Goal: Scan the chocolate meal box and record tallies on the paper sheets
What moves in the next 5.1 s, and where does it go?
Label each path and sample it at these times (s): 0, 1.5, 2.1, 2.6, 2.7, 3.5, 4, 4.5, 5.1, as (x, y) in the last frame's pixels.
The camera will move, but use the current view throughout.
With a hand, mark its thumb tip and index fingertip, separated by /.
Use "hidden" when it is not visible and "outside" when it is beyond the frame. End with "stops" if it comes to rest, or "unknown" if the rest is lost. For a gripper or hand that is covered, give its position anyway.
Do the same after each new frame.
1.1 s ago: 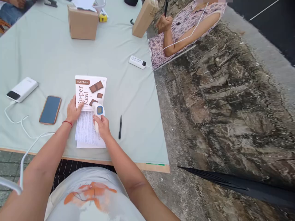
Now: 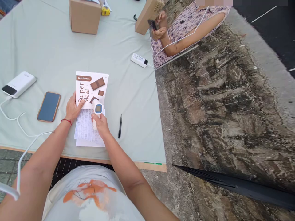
white and blue handheld infrared scanner: (97, 110) (96, 111) (96, 111) (96, 111) (96, 111) (110, 115) (131, 110) (132, 116) (135, 119)
right hand: (92, 113)/(93, 116) (91, 114)/(92, 115) (91, 114)/(92, 115) (91, 114)/(92, 115) (91, 114)/(92, 115) (103, 118)/(104, 122) (124, 114)/(128, 111) (126, 120)/(131, 114) (119, 123)/(120, 117)

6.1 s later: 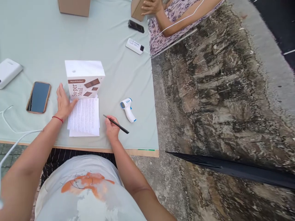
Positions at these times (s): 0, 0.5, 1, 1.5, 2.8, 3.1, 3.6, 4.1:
black pen: (117, 124) (111, 134) (107, 134) (106, 135) (107, 135) stops
left hand: (80, 100)/(64, 84) (89, 131)/(90, 121) stops
right hand: (107, 119)/(106, 118) (98, 130)/(98, 129) (97, 130)/(96, 131) (96, 130)/(95, 131) (98, 130)/(97, 131) stops

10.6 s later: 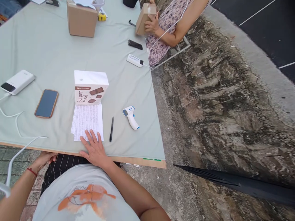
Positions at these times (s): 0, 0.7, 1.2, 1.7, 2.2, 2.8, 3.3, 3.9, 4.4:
black pen: (112, 129) (112, 129) (112, 129) (112, 129) (112, 129) (112, 126) (116, 129) (116, 129) (120, 131)

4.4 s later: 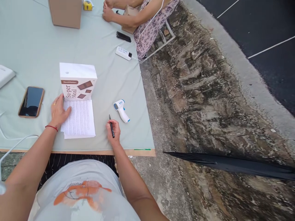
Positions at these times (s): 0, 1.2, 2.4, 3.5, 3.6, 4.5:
white Super Meal chocolate box: (78, 82) (78, 82) (78, 82) (83, 80) (82, 80) (85, 80)
black pen: (112, 126) (108, 126) (106, 125) (100, 104) (99, 105) (98, 116)
left hand: (70, 108)/(66, 93) (73, 110)/(68, 93) (77, 107)/(66, 91) (75, 109)/(70, 95) (75, 109)/(71, 95) (63, 101)/(60, 105)
right hand: (107, 124)/(108, 122) (105, 125)/(104, 121) (105, 125)/(103, 120) (93, 104)/(92, 101) (95, 106)/(94, 101) (102, 119)/(97, 117)

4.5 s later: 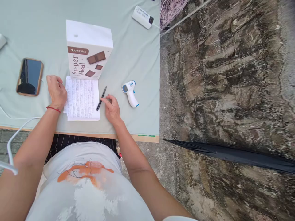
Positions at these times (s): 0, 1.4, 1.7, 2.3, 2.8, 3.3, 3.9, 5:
white Super Meal chocolate box: (88, 52) (88, 52) (88, 52) (88, 55) (79, 63) (80, 63) stops
white and blue handheld infrared scanner: (130, 93) (130, 93) (128, 90) (112, 63) (112, 76) (89, 93) (89, 94) (98, 99)
left hand: (63, 80)/(60, 84) (71, 87)/(66, 78) (72, 88)/(65, 73) (77, 85)/(69, 70) (73, 87)/(61, 69) (74, 88)/(64, 67) stops
right hand: (106, 102)/(100, 99) (118, 100)/(120, 95) (125, 96)/(129, 94) (101, 69)/(100, 71) (100, 86)/(102, 87) (83, 97)/(86, 101) (81, 96)/(83, 98) (92, 106)/(94, 108)

